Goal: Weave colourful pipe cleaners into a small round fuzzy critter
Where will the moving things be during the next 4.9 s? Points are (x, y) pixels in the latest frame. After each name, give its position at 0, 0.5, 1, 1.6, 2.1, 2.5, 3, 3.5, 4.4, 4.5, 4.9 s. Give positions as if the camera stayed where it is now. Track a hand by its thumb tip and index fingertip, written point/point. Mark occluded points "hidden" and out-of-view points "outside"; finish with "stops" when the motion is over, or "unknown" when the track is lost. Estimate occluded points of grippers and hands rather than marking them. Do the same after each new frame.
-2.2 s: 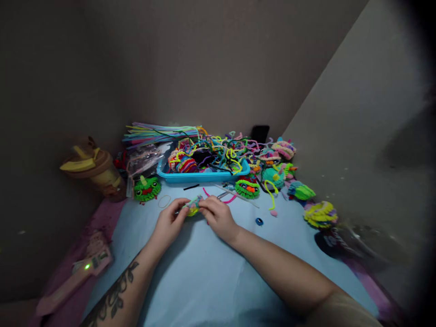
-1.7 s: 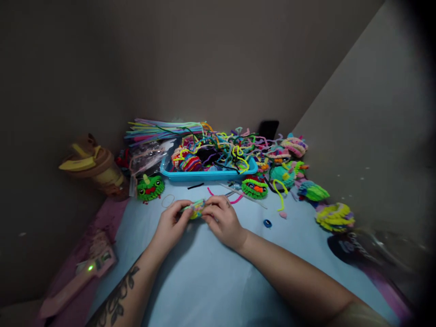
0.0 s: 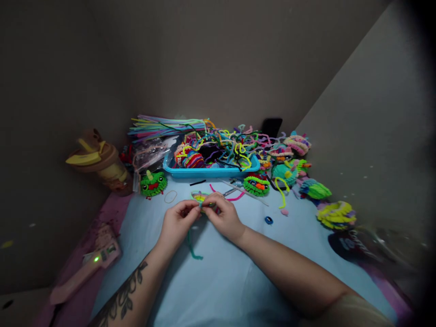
left hand: (201, 208)/(201, 207) (197, 210)/(200, 207) (200, 210)/(200, 209) (199, 206)/(199, 214) (200, 205)/(196, 213) (201, 208)/(201, 208) (197, 212)/(193, 205) (196, 211)/(190, 208) (195, 212)/(191, 212) (195, 211)/(191, 212) (196, 209)/(198, 206)
right hand: (205, 207)/(202, 206) (204, 207)/(200, 206) (206, 207)/(201, 208) (203, 215)/(196, 215) (205, 214)/(194, 213) (206, 211)/(196, 206) (205, 213)/(192, 207) (205, 214)/(198, 210) (203, 212)/(195, 209) stops

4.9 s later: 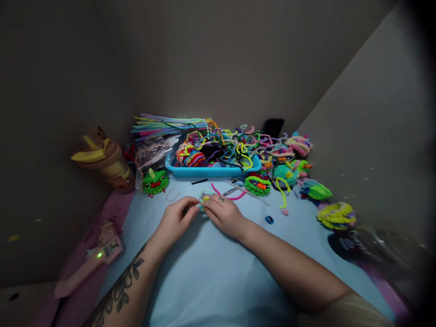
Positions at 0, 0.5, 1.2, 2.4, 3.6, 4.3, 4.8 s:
woven multicolour pipe cleaner critter body: (205, 201) (205, 202) (204, 203) (205, 205) (206, 215) (207, 217) (210, 219)
left hand: (198, 207)/(200, 204) (197, 207)/(198, 213) (200, 213)/(198, 219) (198, 214)/(195, 221) (200, 214)/(199, 216) (200, 212)/(200, 213) (203, 213)/(203, 217)
right hand: (206, 208)/(201, 207) (205, 210)/(201, 212) (205, 213)/(200, 216) (202, 217)/(202, 219) (211, 213)/(210, 217) (214, 212)/(211, 212) (214, 219)/(214, 217)

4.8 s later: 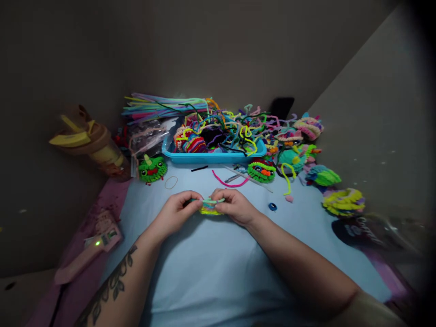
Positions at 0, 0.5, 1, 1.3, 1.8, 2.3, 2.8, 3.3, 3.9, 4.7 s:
woven multicolour pipe cleaner critter body: (211, 207) (207, 198) (217, 185) (220, 183) (214, 187) (212, 189) (211, 190) (206, 194) stops
left hand: (203, 202)/(203, 206) (202, 201)/(204, 200) (187, 190)/(181, 182) (200, 197)/(207, 200) (179, 184)/(176, 175) (170, 177)/(173, 179) (183, 186)/(179, 187) (197, 200)/(196, 200) (204, 206)/(198, 198) (195, 196)/(197, 197)
right hand: (214, 208)/(214, 205) (210, 202)/(207, 198) (223, 190)/(223, 193) (226, 187)/(226, 189) (221, 192)/(220, 194) (220, 192)/(220, 195) (218, 193)/(217, 195) (210, 203)/(206, 201) (212, 199)/(207, 198) (210, 204)/(206, 205)

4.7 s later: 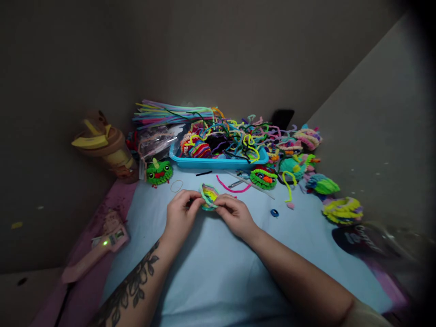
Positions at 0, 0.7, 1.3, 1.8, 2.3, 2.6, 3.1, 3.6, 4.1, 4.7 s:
left hand: (201, 199)/(203, 200) (206, 202)/(206, 205) (208, 204)/(209, 204) (208, 206)/(207, 190) (201, 200)/(203, 193) (214, 209)/(216, 202) (210, 206)/(213, 208) (214, 210)/(215, 216) (207, 208)/(206, 198) (202, 196)/(198, 194)
right hand: (216, 207)/(212, 208) (218, 204)/(216, 205) (217, 205)/(211, 204) (221, 197)/(219, 196) (216, 205)/(213, 204) (218, 200)/(216, 200) (212, 209)/(207, 202) (214, 209)/(204, 202) (215, 205)/(212, 200) (213, 211)/(209, 203)

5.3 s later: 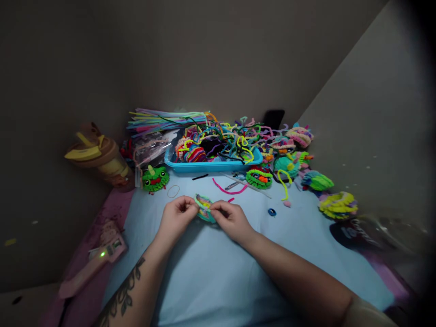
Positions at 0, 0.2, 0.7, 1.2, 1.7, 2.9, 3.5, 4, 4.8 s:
woven multicolour pipe cleaner critter body: (206, 209) (208, 210) (209, 201) (211, 198) (207, 201) (213, 206) (210, 212) stops
left hand: (199, 206)/(198, 209) (201, 208)/(201, 211) (200, 206)/(202, 199) (201, 210)/(204, 210) (198, 205)/(200, 203) (207, 207)/(208, 208) (199, 200)/(200, 202) (204, 208)/(206, 208) (204, 207)/(202, 202)
right hand: (212, 211)/(209, 214) (214, 211)/(209, 212) (217, 213)/(209, 213) (220, 215)/(211, 214) (215, 211)/(216, 206) (227, 194)/(229, 198) (218, 208)/(213, 207) (214, 209)/(216, 209) (213, 218)/(214, 220)

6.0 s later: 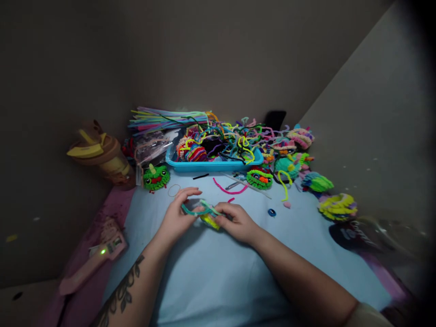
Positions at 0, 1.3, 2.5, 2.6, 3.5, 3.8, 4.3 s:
left hand: (203, 207)/(203, 196) (204, 203)/(202, 203) (210, 210)/(211, 206) (209, 210)/(210, 206) (205, 209)/(207, 211) (212, 213)/(212, 211) (214, 212)/(210, 214)
right hand: (214, 218)/(213, 222) (228, 195)/(226, 198) (213, 209)/(220, 209) (214, 209)/(222, 208) (216, 210)/(216, 208) (217, 210)/(218, 208) (221, 209)/(223, 211)

